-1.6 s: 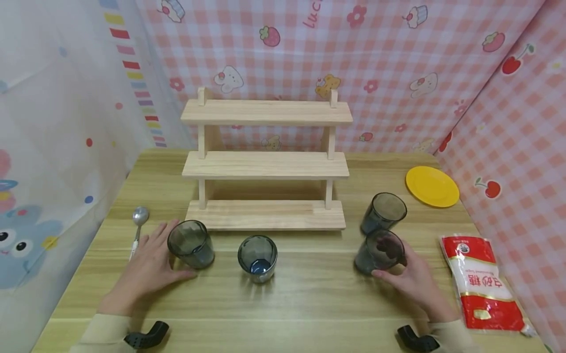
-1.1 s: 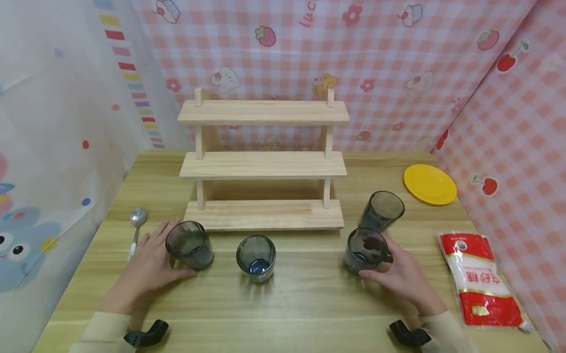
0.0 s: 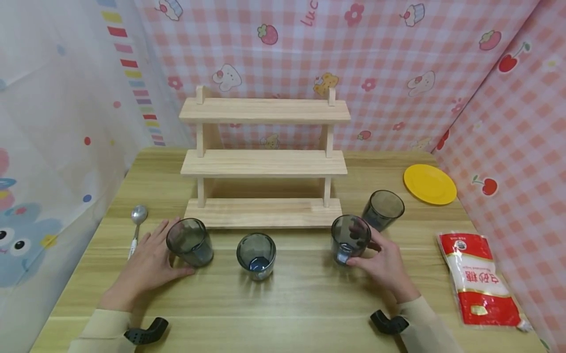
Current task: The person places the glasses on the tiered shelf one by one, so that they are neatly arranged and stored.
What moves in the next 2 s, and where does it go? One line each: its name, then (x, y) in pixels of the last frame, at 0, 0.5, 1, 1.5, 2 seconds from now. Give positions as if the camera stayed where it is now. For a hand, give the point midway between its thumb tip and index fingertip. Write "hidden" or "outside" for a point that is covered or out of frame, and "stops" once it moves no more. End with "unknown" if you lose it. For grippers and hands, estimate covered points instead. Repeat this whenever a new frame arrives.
smoky gray drinking glass: (350, 239) (344, 225) (333, 197) (320, 154) (300, 102)
right hand: (346, 237) (340, 224) (330, 196) (317, 157) (298, 103)

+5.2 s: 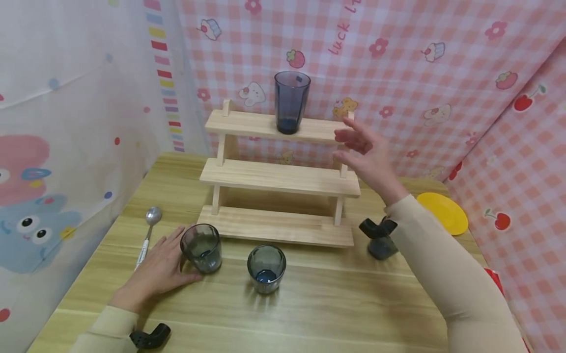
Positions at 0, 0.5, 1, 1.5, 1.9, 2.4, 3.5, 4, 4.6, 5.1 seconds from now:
smoky gray drinking glass: (384, 243) (384, 243) (384, 243) (384, 243) (384, 243) (384, 243) (396, 238) (396, 238) (398, 233) (396, 216)
right hand: (334, 138) (394, 192) (411, 213) (406, 222) (398, 226) (387, 231) (385, 234) (384, 234) (385, 229) (381, 214)

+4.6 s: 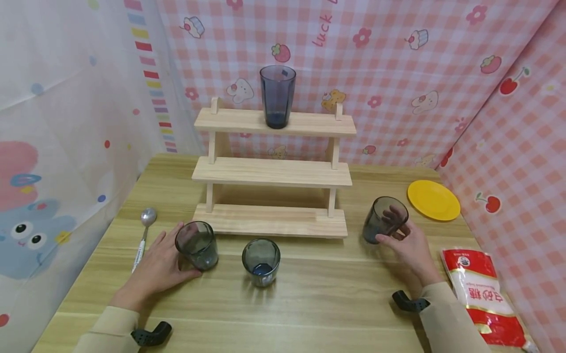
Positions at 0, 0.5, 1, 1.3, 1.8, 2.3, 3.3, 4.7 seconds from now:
smoky gray drinking glass: (385, 220) (380, 202) (364, 184) (342, 171) (300, 155) (280, 149) (273, 150) (273, 149)
right hand: (376, 218) (371, 203) (357, 185) (337, 173) (298, 155) (280, 147) (274, 149) (275, 147)

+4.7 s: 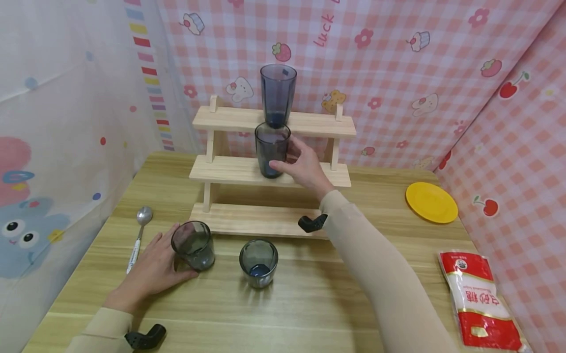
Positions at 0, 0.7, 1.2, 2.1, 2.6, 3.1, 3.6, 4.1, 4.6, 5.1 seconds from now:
smoky gray drinking glass: (258, 263) (258, 263) (258, 263) (259, 260) (259, 261) (265, 258) (292, 233) (318, 209) (323, 204) (322, 205)
right hand: (275, 147) (306, 185) (271, 248) (258, 256) (257, 255) (265, 254) (291, 226) (316, 202) (322, 196) (320, 196)

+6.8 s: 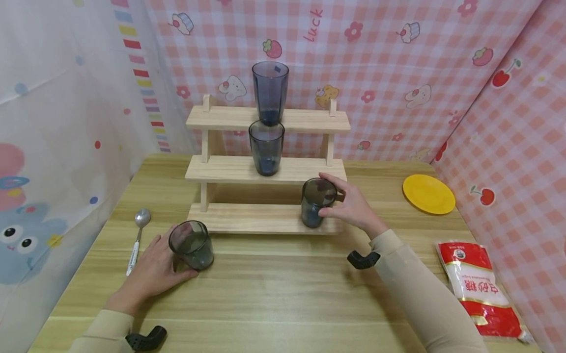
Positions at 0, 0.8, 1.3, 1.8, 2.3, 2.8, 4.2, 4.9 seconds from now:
smoky gray drinking glass: (192, 245) (192, 245) (192, 245) (192, 245) (192, 245) (192, 245) (200, 242) (239, 207)
right hand: (317, 191) (325, 183) (301, 186) (246, 211) (214, 223) (203, 232) (202, 233) (241, 196)

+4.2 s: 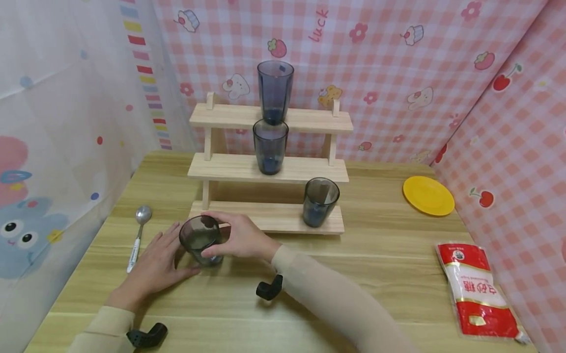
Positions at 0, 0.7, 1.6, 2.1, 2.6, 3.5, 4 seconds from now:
smoky gray drinking glass: (203, 240) (242, 205) (255, 202) stops
right hand: (204, 230) (245, 195) (257, 192) (258, 189) (257, 189) (258, 190) (273, 205)

